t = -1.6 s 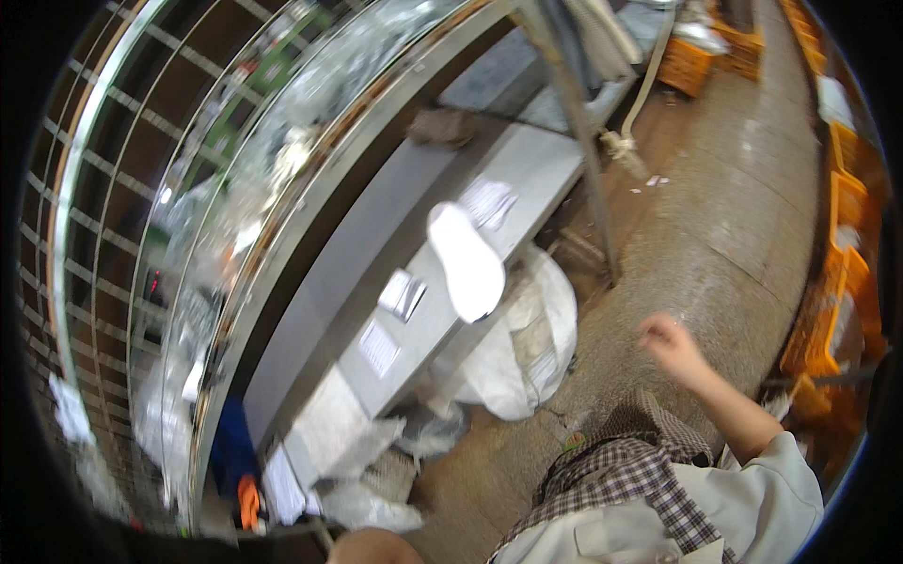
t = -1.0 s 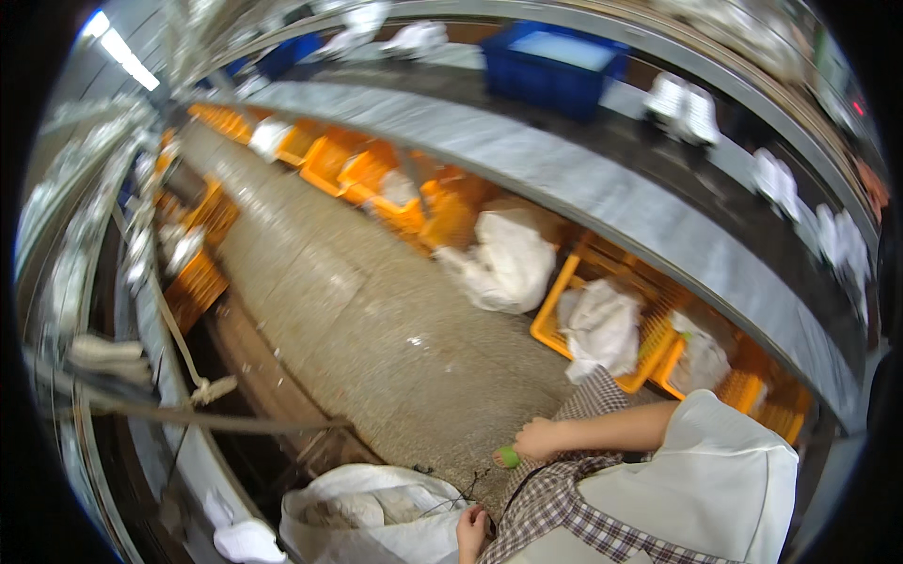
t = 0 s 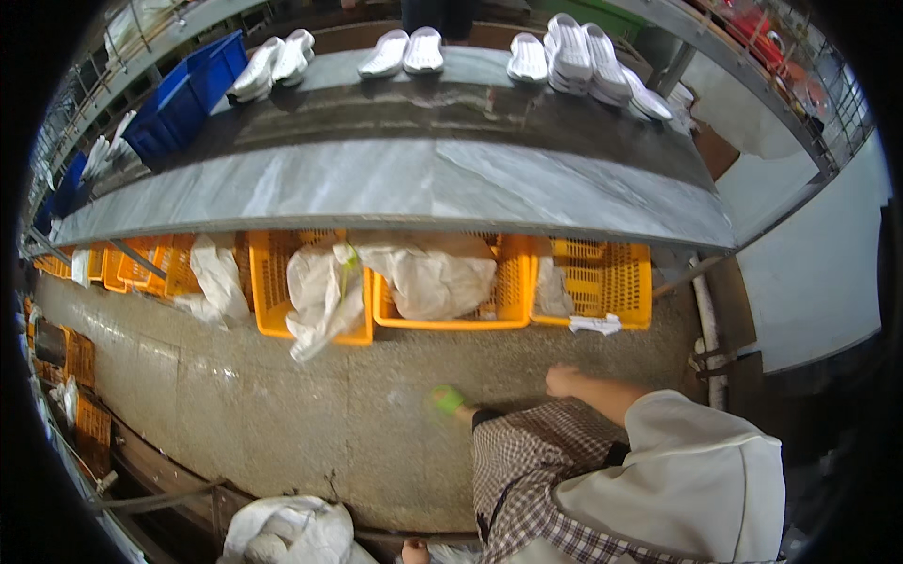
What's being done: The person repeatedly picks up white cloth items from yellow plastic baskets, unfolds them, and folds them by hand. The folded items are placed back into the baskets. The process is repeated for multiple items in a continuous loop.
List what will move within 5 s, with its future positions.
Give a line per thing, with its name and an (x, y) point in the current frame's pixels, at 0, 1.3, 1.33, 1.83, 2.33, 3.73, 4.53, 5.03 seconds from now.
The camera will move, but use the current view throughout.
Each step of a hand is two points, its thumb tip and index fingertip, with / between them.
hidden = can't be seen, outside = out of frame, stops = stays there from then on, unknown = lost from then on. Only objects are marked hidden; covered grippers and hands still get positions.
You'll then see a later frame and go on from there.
yellow plastic basket: (593, 282) (601, 287) (600, 292) (583, 366) (569, 405) (580, 395) stops
off-white woven sack: (552, 286) (552, 286) (552, 286) (552, 286) (519, 422) (598, 399) (592, 370) (584, 362)
left hand: (424, 537)/(418, 538) (640, 475)/(636, 478) (639, 473)/(636, 475) (573, 434)/(569, 433) (555, 467)/(549, 469) (621, 461)/(609, 459) (597, 465)/(586, 466) (593, 475)/(582, 476)
right hand: (551, 392)/(555, 386) (612, 330)/(609, 322) (613, 338)/(609, 331) (588, 431)/(573, 424) (522, 415)/(514, 410) (615, 293)/(612, 301) (610, 270)/(607, 270) (627, 247)/(621, 245)

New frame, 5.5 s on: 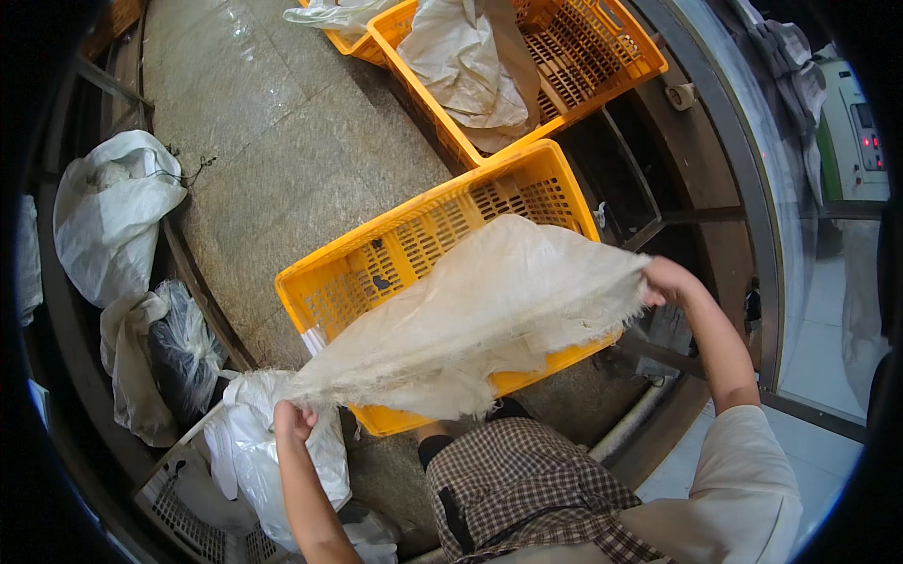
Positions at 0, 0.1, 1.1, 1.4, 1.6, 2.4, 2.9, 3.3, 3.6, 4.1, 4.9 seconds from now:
yellow plastic basket: (437, 268) (437, 268) (437, 268) (437, 268) (437, 268) (437, 268) (446, 303) (460, 292) (453, 292) stops
off-white woven sack: (473, 313) (465, 312) (439, 272) (437, 272) (414, 268) (469, 313) (467, 306) (464, 300) (458, 294) (450, 299) (451, 284)
left hand: (294, 391)/(299, 387) (283, 374)/(291, 368) (310, 342)/(312, 335) (320, 379)/(317, 380) (286, 342)/(265, 338) (393, 461)/(391, 447) (366, 444)/(373, 428) (386, 440)/(373, 429) (331, 434)/(313, 427) (387, 370)/(359, 351) (334, 395)/(318, 386)
right hand: (636, 264)/(636, 275) (626, 231)/(619, 240) (538, 164)/(531, 176) (586, 176)/(585, 169) (537, 160)/(535, 138) (637, 314)/(642, 309) (622, 317)/(617, 300) (592, 250)/(593, 245) (547, 160)/(539, 166) (565, 206)/(567, 196) (575, 242)/(585, 229)

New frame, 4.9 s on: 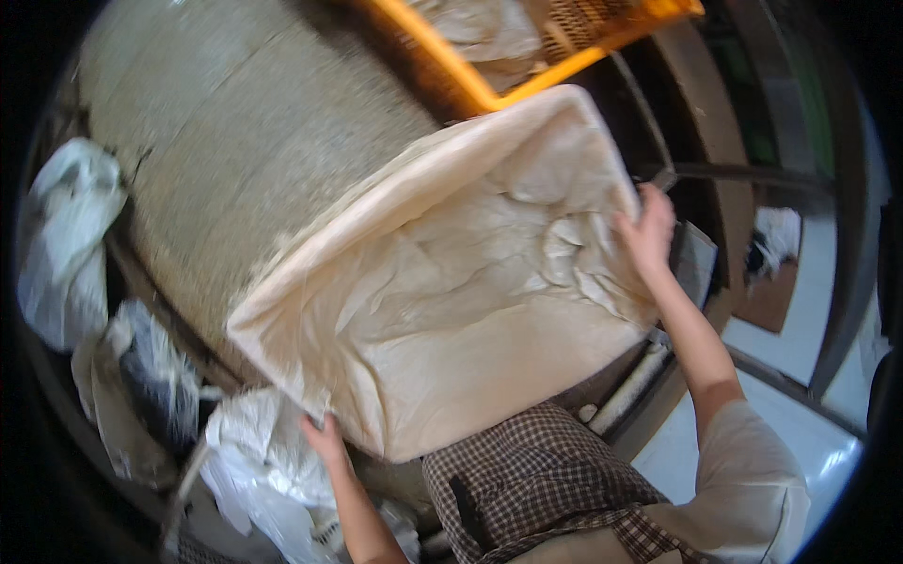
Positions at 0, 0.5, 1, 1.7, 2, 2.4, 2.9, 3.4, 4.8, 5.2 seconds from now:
yellow plastic basket: (459, 279) (587, 216) (636, 144) (641, 85) stops
off-white woven sack: (459, 279) (590, 215) (640, 143) (652, 105) stops
yellow plastic basket: (515, 42) (515, 42) (515, 42) outside outside outside (313, 47) (190, 17) stops
off-white woven sack: (480, 31) (480, 31) (480, 31) (480, 31) (480, 31) (480, 31) (279, 45) (252, 218) (279, 135) (359, 177)
left hand: (327, 413)/(306, 405) (447, 375)/(440, 351) (604, 275)/(593, 258) (248, 329)/(251, 329) (287, 229)/(292, 230) (317, 90)/(303, 105) (200, 201)/(200, 203) (240, 227)/(236, 193) (131, 253)/(124, 236) (241, 296)/(238, 281)
right hand: (615, 213)/(626, 197) (712, 146)/(724, 141) (539, 213)/(552, 167) (402, 44)/(426, 13) (446, 20)/(453, 6) (354, 46)/(356, 25) (298, 7)/outside (239, 389)/(240, 357) outside outside

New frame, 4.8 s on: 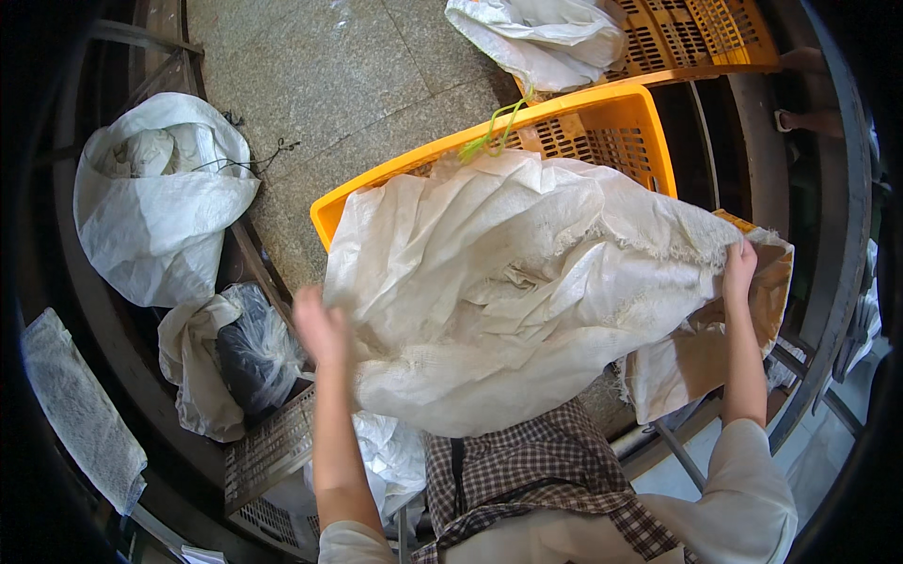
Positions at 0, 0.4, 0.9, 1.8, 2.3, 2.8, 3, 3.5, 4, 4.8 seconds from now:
yellow plastic basket: (501, 211) (501, 211) (501, 211) (501, 211) (501, 211) (501, 211) (481, 233) (525, 217) (557, 199) (692, 196)
off-white woven sack: (515, 289) (532, 303) (489, 282) (496, 220) (504, 213) (511, 248) (509, 247) (513, 242) (525, 226) (690, 205)
left hand: (335, 314)/(326, 296) (425, 357)/(419, 341) (303, 335)/(300, 325) (309, 220)/(325, 217) (377, 324)/(355, 301) (409, 394)/(408, 382) (434, 376)/(426, 364) (389, 344)/(376, 338) (370, 327)/(347, 321) (618, 257)/(605, 244)
right hand: (736, 236)/(725, 235) (753, 268)/(763, 263) (638, 256)/(636, 240) (642, 130)/(645, 133) (667, 169)/(672, 146) (691, 313)/(689, 304) (690, 310)/(685, 305) (676, 306)/(682, 293) (679, 213)/(669, 215) (701, 150)/(717, 130)

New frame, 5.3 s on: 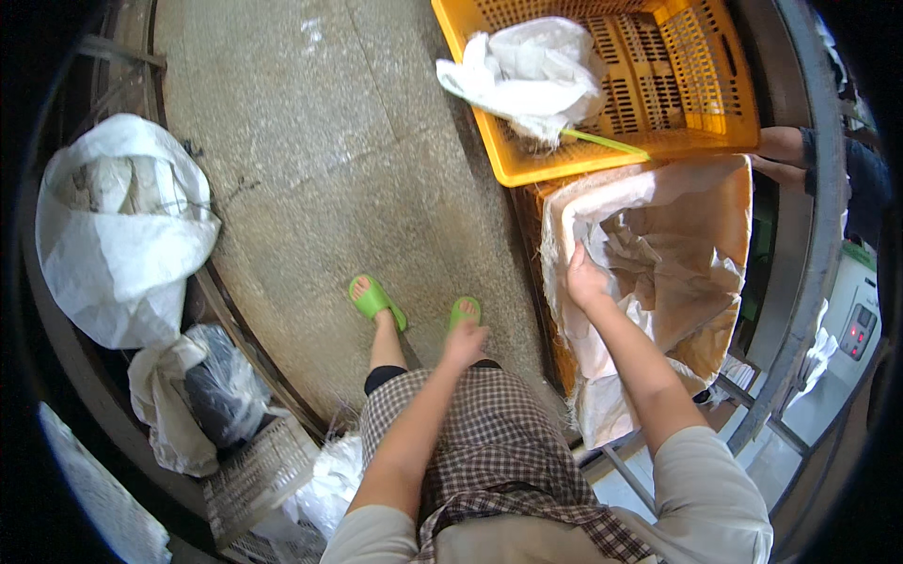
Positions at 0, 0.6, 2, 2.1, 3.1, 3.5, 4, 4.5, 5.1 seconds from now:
yellow plastic basket: (642, 268) (650, 203) stops
off-white woven sack: (646, 268) (651, 214) stops
yellow plastic basket: (607, 85) (600, 88) (384, 104) (382, 101) (390, 122) stops
white woven sack: (525, 78) (529, 82) (393, 79) (390, 74) (394, 81) (373, 81) (378, 94) (390, 116) (391, 133)
left hand: (487, 330)/(478, 322) (302, 326)/(303, 327) (243, 161)/(220, 153) (243, 160)/(213, 149) (175, 170)/(176, 166) (174, 107)/(179, 108) (201, 196)/(203, 201) (244, 291)/(247, 269) (255, 305)/(255, 287)
right hand: (571, 269)/(578, 249) (477, 139)/(496, 106) (506, 45)/(497, 36) (497, 45)/(486, 36) (611, 25)/(623, 33) outside/(549, 1) (604, 48)/(605, 51) (607, 207)/(593, 191) (611, 231)/(609, 215)

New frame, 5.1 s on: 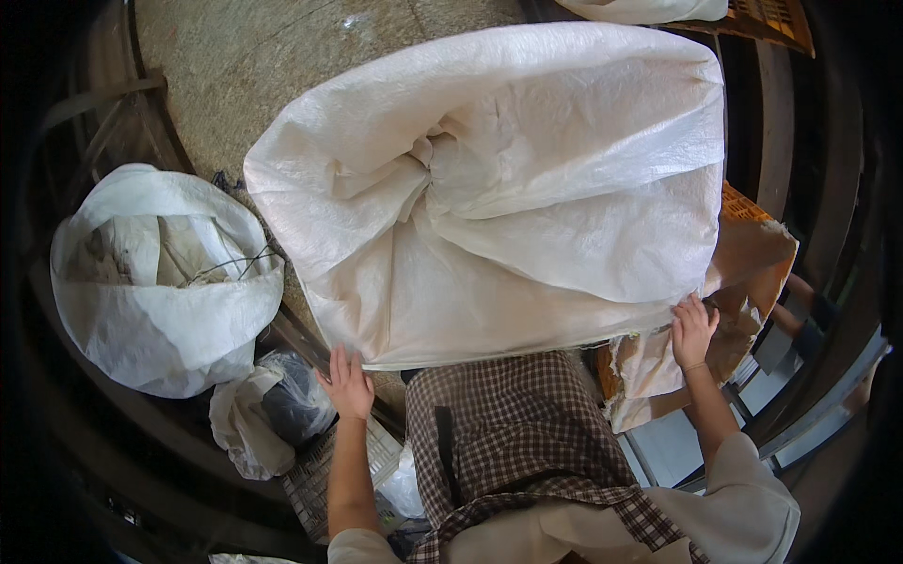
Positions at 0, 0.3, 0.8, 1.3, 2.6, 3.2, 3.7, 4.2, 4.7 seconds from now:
yellow plastic basket: (494, 200) (494, 200) (494, 200) (503, 195) (517, 188) (648, 180) (722, 183) (734, 168) (734, 168)
white woven sack: (494, 200) (490, 206) (492, 202) (499, 195) (517, 188) (648, 180) (725, 183) (734, 168) (734, 168)
yellow plastic basket: (748, 21) (748, 21) (748, 21) (748, 21) (748, 21) (748, 21) (748, 21) (748, 21) outside
white woven sack: (649, 10) (649, 10) (649, 10) (649, 10) (649, 10) (649, 10) (649, 10) (649, 10) outside
left hand: (364, 374)/(358, 355) (380, 369)/(371, 359) (383, 358)/(374, 357) (333, 310)/(310, 293) (341, 279)/(319, 248) (499, 271)/(491, 244) (648, 230)/(624, 207) (316, 241)/(320, 243) (306, 213)/(308, 216)
right hand: (677, 324)/(679, 310) (690, 306)/(702, 292) (686, 305)/(683, 304) (674, 266)/(675, 255) (643, 208)/(653, 178) (810, 187)/(820, 188) (623, 158)/(641, 131) (567, 4)/outside outside

